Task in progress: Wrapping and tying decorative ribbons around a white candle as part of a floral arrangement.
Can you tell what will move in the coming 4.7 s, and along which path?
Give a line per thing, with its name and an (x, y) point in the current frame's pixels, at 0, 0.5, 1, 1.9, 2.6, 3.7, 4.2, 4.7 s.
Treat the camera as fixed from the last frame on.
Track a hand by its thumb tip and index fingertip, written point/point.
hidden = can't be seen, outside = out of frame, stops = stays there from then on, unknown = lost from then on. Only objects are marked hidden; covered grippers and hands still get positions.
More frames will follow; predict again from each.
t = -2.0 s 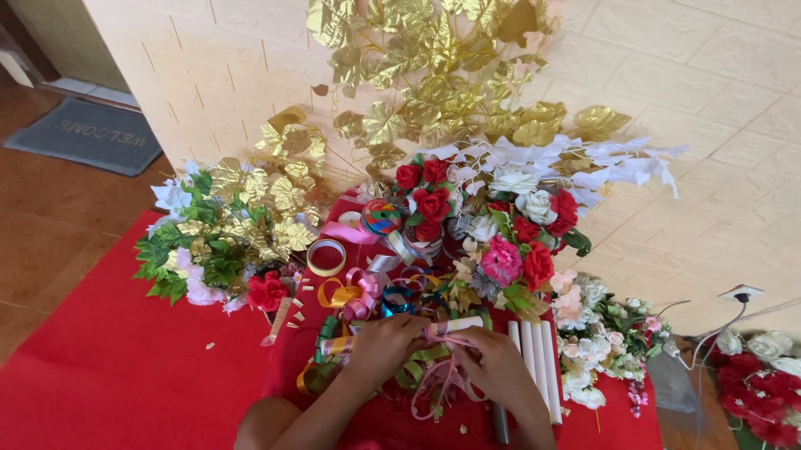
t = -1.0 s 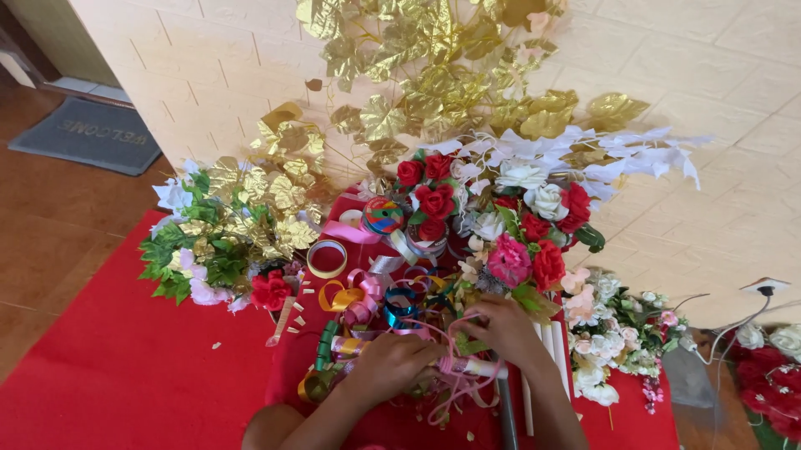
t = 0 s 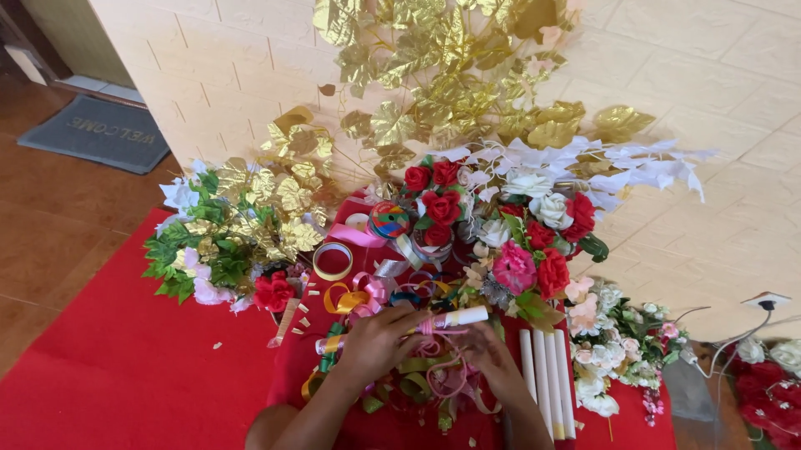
white candle wrapped with ribbons: (402, 330) (403, 336) (407, 345) (407, 346) (410, 345) (413, 338) (405, 342) (412, 353)
thin pink ribbon: (434, 330) (440, 335) (446, 345) (442, 346) (441, 345) (440, 337) (446, 342) (452, 352)
left hand: (422, 336)/(430, 316) (424, 339)/(432, 324) (436, 356)/(441, 338) (431, 357)/(438, 334) (433, 357)/(440, 334) (435, 345)/(435, 317) (421, 339)/(425, 340) (434, 361)/(438, 353)
right hand: (469, 347)/(464, 326) (474, 346)/(463, 341) (483, 337)/(481, 331) (477, 345)/(464, 335) (507, 337)/(500, 323) (445, 363)/(438, 343) (463, 364)/(458, 352) (466, 336)/(467, 329)

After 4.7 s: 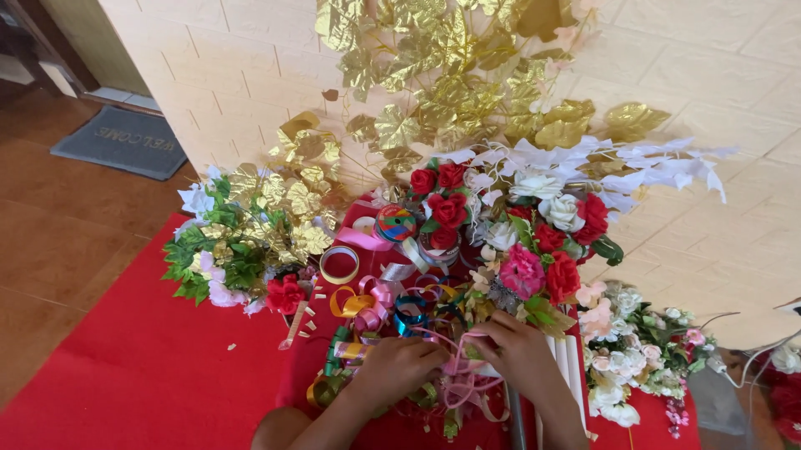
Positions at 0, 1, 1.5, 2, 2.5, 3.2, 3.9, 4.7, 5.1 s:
white candle wrapped with ribbons: (416, 359) (398, 326) (400, 327) (402, 343) (427, 371) (407, 332) (406, 344) stops
thin pink ribbon: (456, 357) (427, 314) (429, 318) (442, 341) (462, 373) (436, 329) (436, 339) stops
left hand: (438, 367)/(442, 359) (421, 330)/(411, 310) (426, 328)/(418, 313) (425, 343)/(424, 337) (446, 383)/(449, 369) (430, 344)/(425, 319) (427, 348)/(439, 319) stops
right hand: (470, 342)/(471, 335) (443, 341)/(451, 361) (438, 356)/(451, 373) (467, 376)/(460, 365) (484, 331)/(479, 325) (456, 333)/(467, 343) (441, 353)/(437, 353) (436, 360)/(436, 348) (437, 359)/(437, 348)

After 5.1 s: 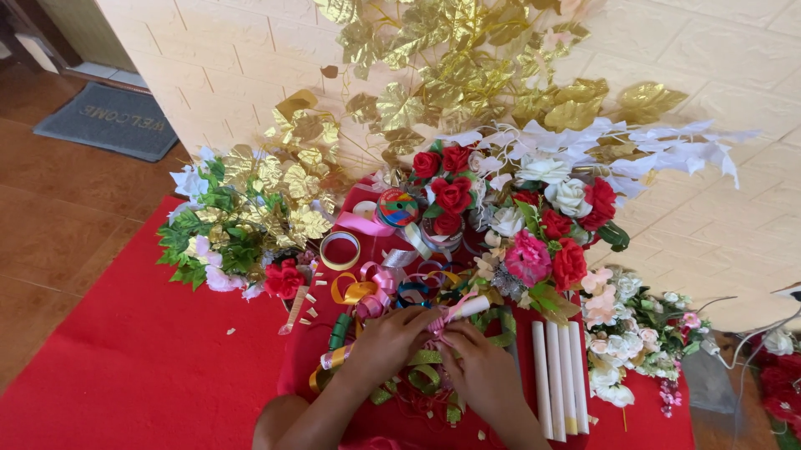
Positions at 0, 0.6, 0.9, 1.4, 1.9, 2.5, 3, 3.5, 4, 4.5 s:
white candle wrapped with ribbons: (405, 333) (410, 342) (416, 350) (429, 361) (426, 353) (404, 326) (403, 329) (408, 333) (417, 352) (407, 345)
thin pink ribbon: (439, 325) (448, 342) (458, 348) (465, 364) (459, 355) (438, 320) (442, 324) (448, 331) (456, 354) (450, 345)
left hand: (431, 332)/(441, 309) (436, 351)/(441, 331) (438, 360)/(449, 344) (455, 375)/(457, 361) (446, 369)/(454, 348) (429, 329)/(438, 302) (427, 333)/(440, 311) (434, 341)/(440, 319) (437, 362)/(449, 345) (421, 351)/(438, 337)
right hand: (441, 347)/(441, 336) (469, 369)/(463, 359) (485, 357)/(477, 343) (485, 330)/(481, 322) (472, 335)/(466, 326) (448, 342)/(447, 350) (457, 349)/(454, 350) (474, 354)/(470, 353) (484, 341)/(483, 339) (486, 346)/(491, 338)

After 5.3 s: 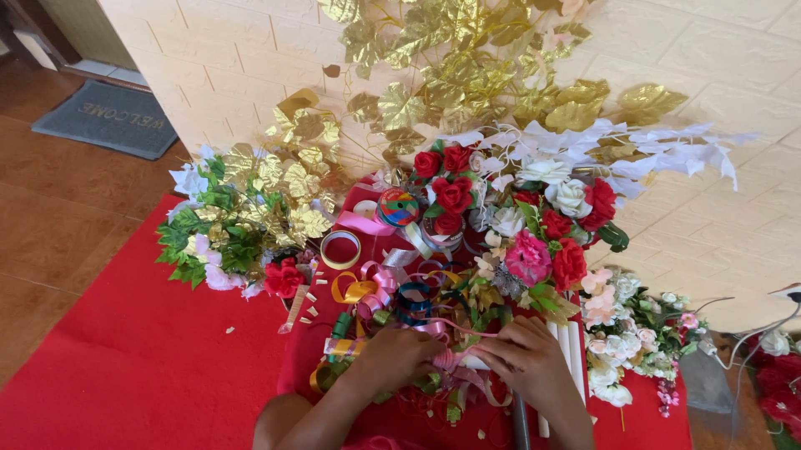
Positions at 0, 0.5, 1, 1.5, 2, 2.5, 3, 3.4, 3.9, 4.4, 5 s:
white candle wrapped with ribbons: (411, 355) (410, 354) (418, 360) (422, 364) (424, 365) (427, 364) (417, 348) (396, 314) (354, 280) (411, 318) (422, 329)
thin pink ribbon: (451, 356) (446, 351) (457, 363) (460, 367) (462, 367) (465, 369) (455, 348) (423, 296) (366, 264) (427, 305) (444, 315)
left hand: (437, 370)/(442, 352) (437, 364)/(443, 340) (443, 376)/(452, 357) (445, 379)/(457, 359) (451, 376)/(458, 362) (454, 374)/(470, 361) (444, 359)/(461, 340) (420, 315)/(422, 282) (368, 282)/(353, 249) (422, 318)/(420, 283) (444, 333)/(447, 298)
right hand: (475, 353)/(478, 346) (463, 370)/(469, 364) (481, 343)/(486, 333) (482, 329)/(484, 321) (476, 327)/(477, 322) (473, 329)/(471, 328) (475, 345)/(470, 331) (482, 330)/(479, 331) (525, 314)/(523, 310) (474, 338)/(480, 302) (460, 330)/(455, 316)

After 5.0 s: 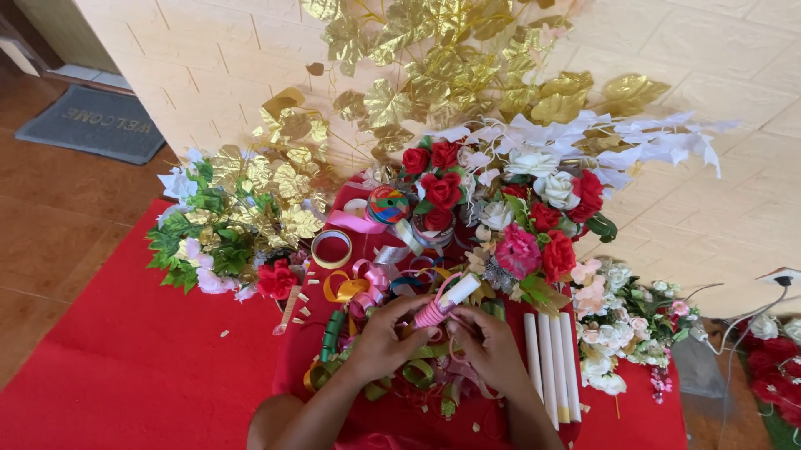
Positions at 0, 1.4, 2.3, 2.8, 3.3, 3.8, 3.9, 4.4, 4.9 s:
white candle wrapped with ribbons: (412, 328) (405, 327) (402, 334) (406, 339) (423, 359) (432, 370) (432, 370) (415, 336) (395, 322)
thin pink ribbon: (433, 312) (432, 312) (442, 323) (456, 338) (471, 366) (474, 377) (472, 376) (439, 330) (421, 303)
left hand: (433, 331)/(436, 296) (431, 328)/(434, 294) (425, 331)/(436, 314) (424, 345)/(443, 332) (442, 370)/(458, 362) (453, 382)/(464, 376) (453, 382)/(464, 373) (444, 349)/(442, 318) (424, 319)/(418, 284)
right hand: (450, 327)/(445, 313) (438, 336)/(438, 308) (462, 354)/(456, 357) (503, 352)/(491, 341) (509, 323)/(502, 317) (500, 303)/(494, 302) (495, 304)/(489, 302) (481, 319)/(477, 313) (473, 341)/(471, 352)

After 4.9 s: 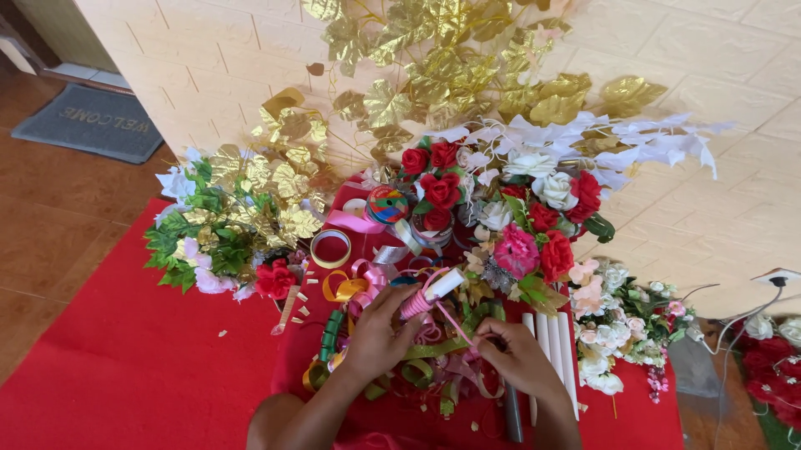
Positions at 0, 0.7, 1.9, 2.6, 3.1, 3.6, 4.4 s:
white candle wrapped with ribbons: (396, 320) (403, 327) (405, 343) (403, 331) (403, 330) (404, 332) (398, 329)
thin pink ribbon: (422, 301) (435, 311) (450, 341) (436, 324) stops
left hand: (425, 318)/(418, 283) (435, 322)/(434, 294) (442, 347)/(457, 329) (435, 335)/(443, 307) (433, 333)/(438, 303) (437, 337)/(443, 304) (430, 329)/(436, 308)
right hand: (474, 339)/(471, 350) (453, 373)/(457, 392) (479, 339)/(467, 317) (492, 338)/(493, 302) (443, 329)/(438, 316) (450, 325)/(444, 333) (453, 351)/(452, 362)

